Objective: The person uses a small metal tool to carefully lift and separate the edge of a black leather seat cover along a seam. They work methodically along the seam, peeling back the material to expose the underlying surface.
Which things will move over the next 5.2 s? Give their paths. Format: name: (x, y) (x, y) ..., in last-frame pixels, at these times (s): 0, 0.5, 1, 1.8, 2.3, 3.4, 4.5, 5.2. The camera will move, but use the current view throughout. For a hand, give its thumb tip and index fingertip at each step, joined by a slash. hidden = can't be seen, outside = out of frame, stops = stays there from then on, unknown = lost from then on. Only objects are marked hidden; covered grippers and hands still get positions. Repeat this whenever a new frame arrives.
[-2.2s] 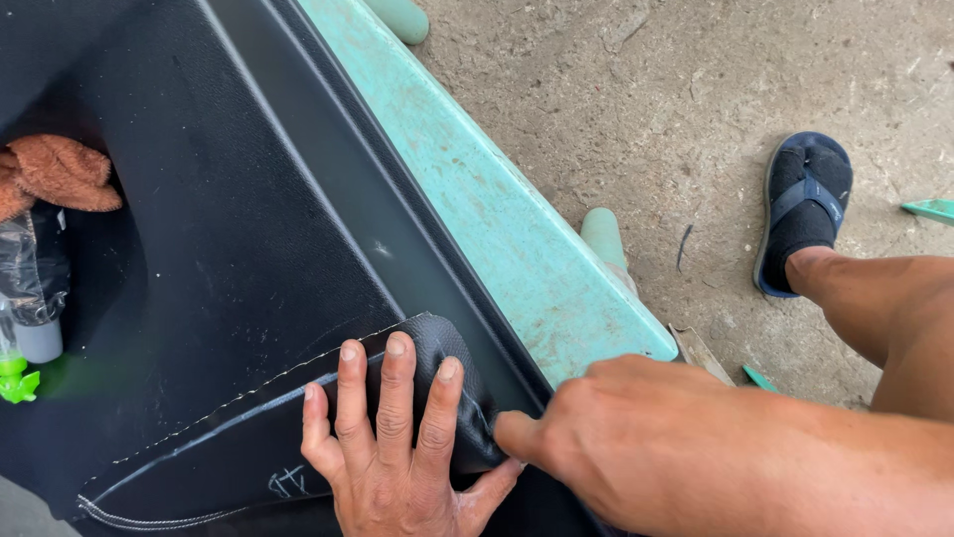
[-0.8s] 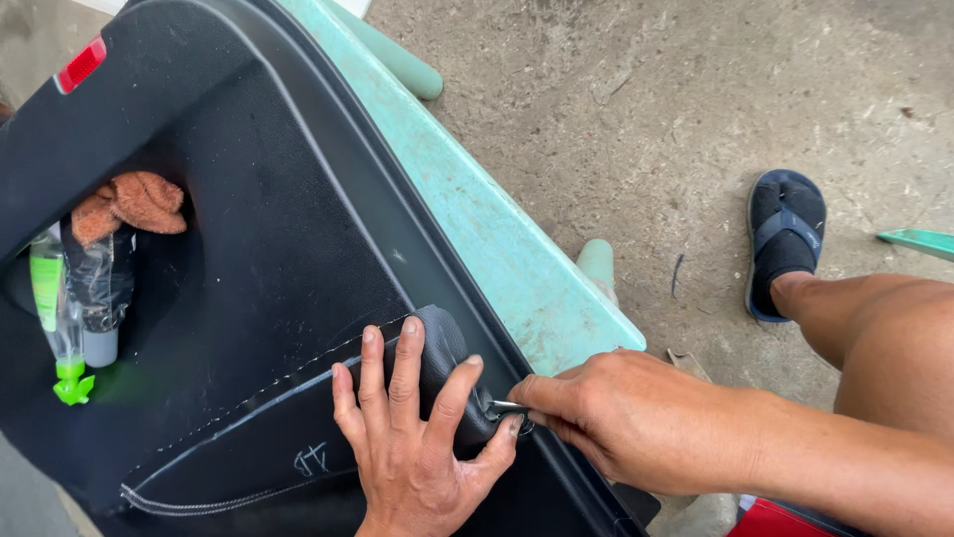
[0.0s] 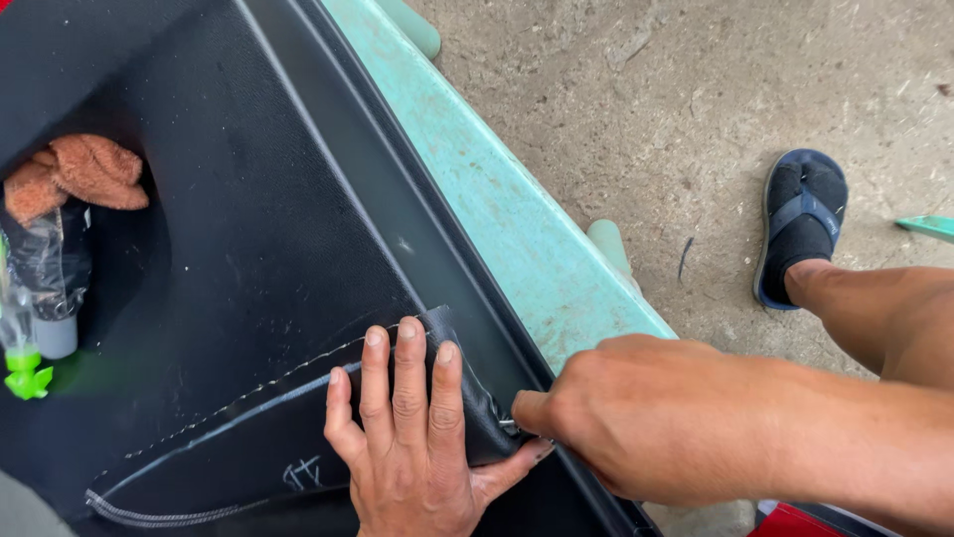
small metal screwdriver with blue and black handle: (507, 422) (519, 432) (533, 443) (534, 436) (535, 431) hidden (505, 427) (509, 413)
left hand: (546, 437)/(439, 347) (553, 481)/(454, 384) (533, 444)/(438, 368) (553, 454)/(445, 352) (529, 519)/(476, 424) (547, 503)/(483, 396) (533, 480)/(483, 420) (526, 459)/(470, 404)
right hand: (587, 457)/(557, 434) (586, 521)/(564, 494) (585, 487)/(558, 454) (552, 450)/(537, 431) (619, 447)/(599, 428) (587, 460)/(545, 426) (543, 466)/(557, 446) (553, 453)/(554, 431)

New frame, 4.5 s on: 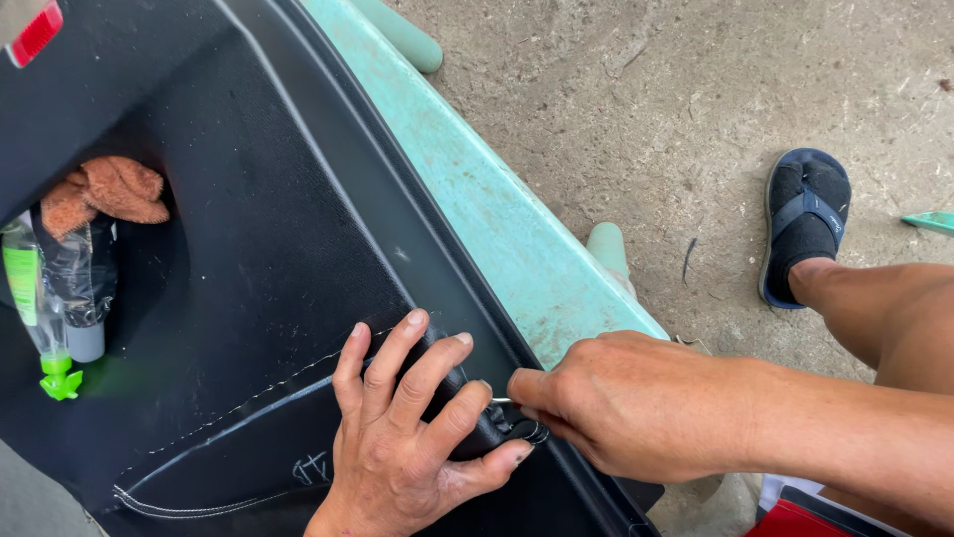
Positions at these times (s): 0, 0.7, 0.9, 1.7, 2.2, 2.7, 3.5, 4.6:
small metal screwdriver with blue and black handle: (502, 400) (507, 389) (508, 386) (512, 401) (498, 401) (510, 405) (530, 413) hidden
left hand: (529, 451)/(485, 394) (522, 430)/(473, 380) (517, 434)/(479, 388) (530, 434)/(485, 397) (526, 429)/(477, 397) (525, 461)/(493, 412) (558, 470)/(489, 367) (551, 457)/(485, 375)
right hand: (534, 432)/(550, 418) (546, 424)/(548, 407) (541, 411)/(557, 405) (558, 441)/(573, 433) (561, 434)/(548, 419) (584, 477)/(581, 464) (585, 457)/(582, 435) (595, 434)/(565, 414)

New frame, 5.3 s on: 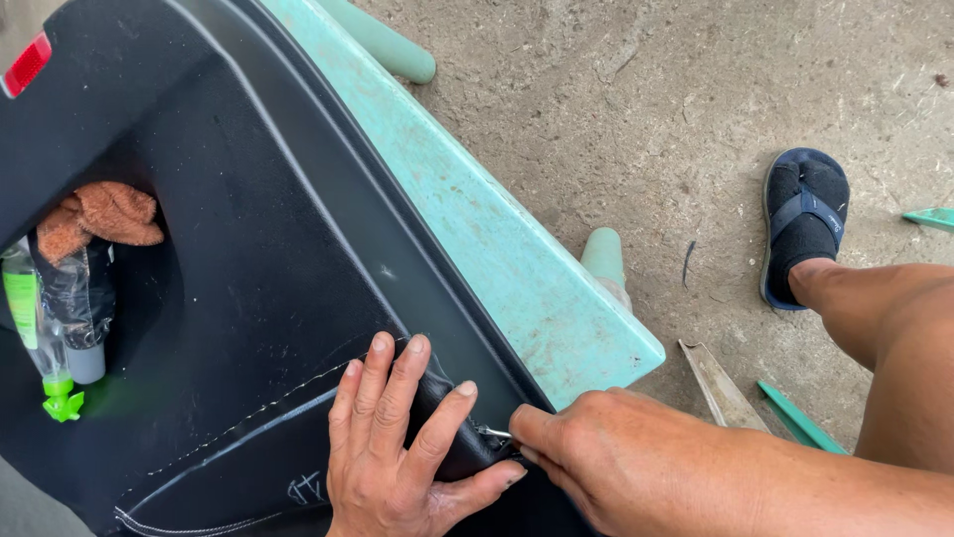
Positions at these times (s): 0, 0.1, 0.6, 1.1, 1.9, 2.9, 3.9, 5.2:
small metal screwdriver with blue and black handle: (498, 433) (500, 432) (496, 446) (491, 462) (504, 441) (505, 440) hidden (469, 458)
left hand: (522, 468)/(470, 387) (521, 467)/(468, 386) (515, 454)/(460, 380) (513, 491)/(458, 405) (512, 492)/(403, 371) (508, 482)/(403, 367) (503, 481)/(410, 364) (497, 491)/(396, 369)
right hand: (541, 467)/(553, 460) (543, 473)/(552, 462) (560, 460)/(537, 431) (544, 506)/(539, 483) (554, 484)/(566, 468) (571, 488)/(563, 460) (568, 479)/(538, 440) (478, 464)/(507, 452)

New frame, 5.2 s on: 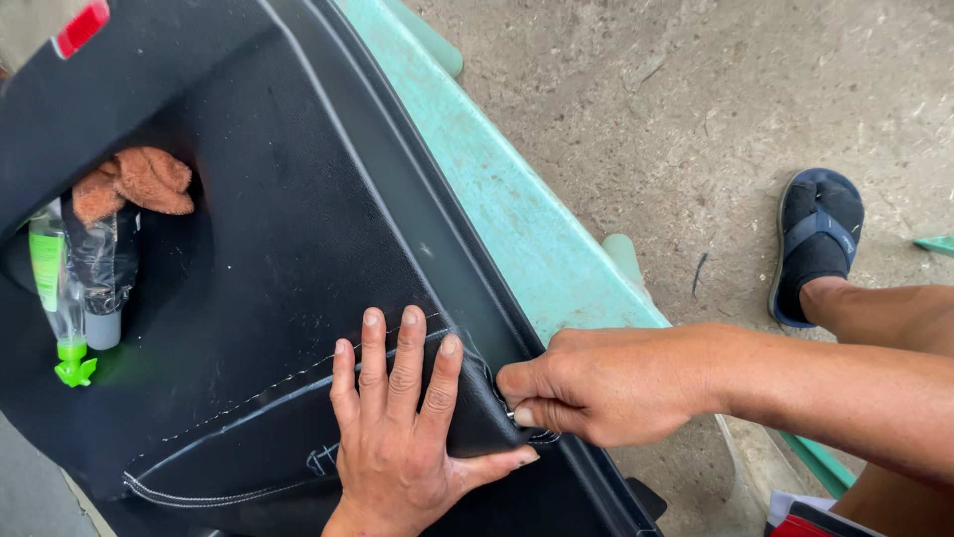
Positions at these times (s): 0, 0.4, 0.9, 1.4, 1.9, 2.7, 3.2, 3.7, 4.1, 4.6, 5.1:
small metal screwdriver with blue and black handle: (511, 415) (559, 364) (547, 413) (534, 415) (519, 418) (527, 399) (515, 397) (525, 415) (523, 399) (515, 402) (530, 379)
right hand: (520, 420)/(546, 412) (558, 393)/(585, 389) (569, 431)/(589, 425) (561, 430)/(577, 417) (543, 430)/(560, 416) (558, 418)/(570, 413) (543, 412)/(559, 400) (544, 425)/(562, 415) (549, 420)/(560, 411) (547, 419)/(557, 411) (555, 398)/(562, 388)

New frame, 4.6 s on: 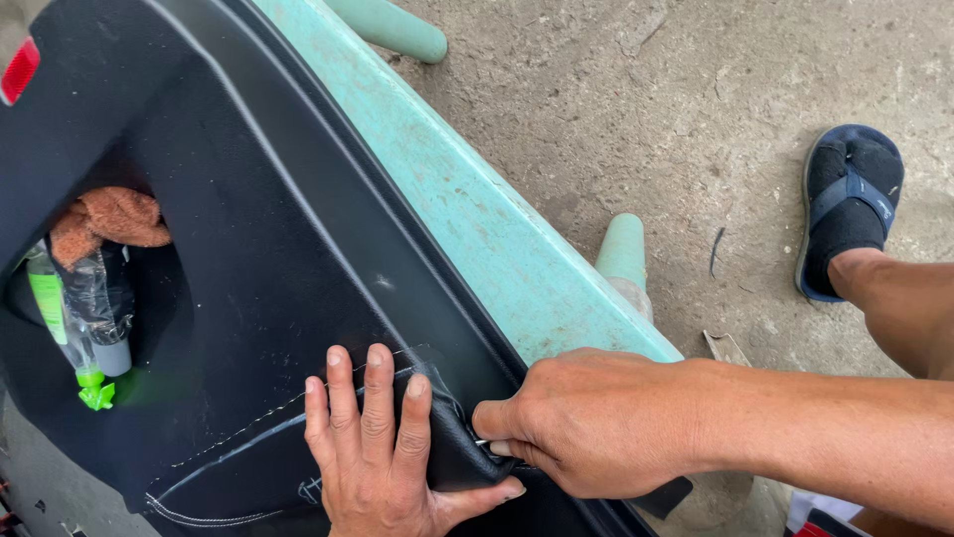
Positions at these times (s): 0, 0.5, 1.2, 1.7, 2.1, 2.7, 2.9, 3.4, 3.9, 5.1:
small metal screwdriver with blue and black handle: (483, 442) (491, 421) (473, 424) (529, 397) (499, 449) (497, 446) (622, 318) (530, 400) (637, 350) (509, 460)
left hand: (516, 490)/(415, 371) (512, 490)/(409, 369) (513, 485)/(411, 367) (510, 481)/(406, 364) (510, 482)/(407, 364) (510, 482)/(404, 362) (512, 476)/(405, 357) (506, 479)/(401, 361) (483, 464)/(395, 376) (508, 476)/(404, 404)
right hand: (514, 460)/(528, 449) (515, 441)/(528, 428) (500, 441)/(515, 431) (538, 434)/(535, 432) (543, 459)/(556, 447) (569, 459)/(538, 444) (560, 460)/(543, 441) (571, 407)/(552, 398) (550, 471)/(557, 452) (563, 469)/(565, 461)

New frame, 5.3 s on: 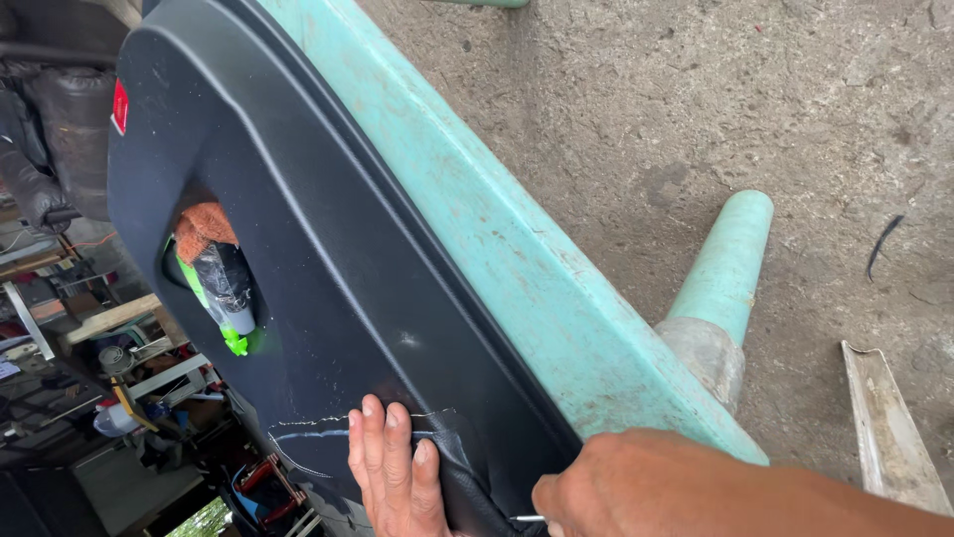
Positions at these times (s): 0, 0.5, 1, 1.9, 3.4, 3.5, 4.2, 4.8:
small metal screwdriver with blue and black handle: (529, 518) (521, 524) (552, 485) (514, 460) (554, 454) (527, 462) (506, 458) (497, 458)
left hand: (479, 502)/(419, 428) (485, 469)/(409, 430) (481, 469)/(432, 421) (459, 466)/(438, 415) (515, 470)/(498, 432) (498, 441)/(483, 428) (498, 438)/(491, 424) (476, 446)/(467, 406)
right hand: outside/(585, 533) outside (639, 532)/(613, 507) (576, 510)/(588, 490) (601, 536)/(581, 487) outside/(618, 507) (586, 534)/(606, 488) (562, 534)/(558, 486)

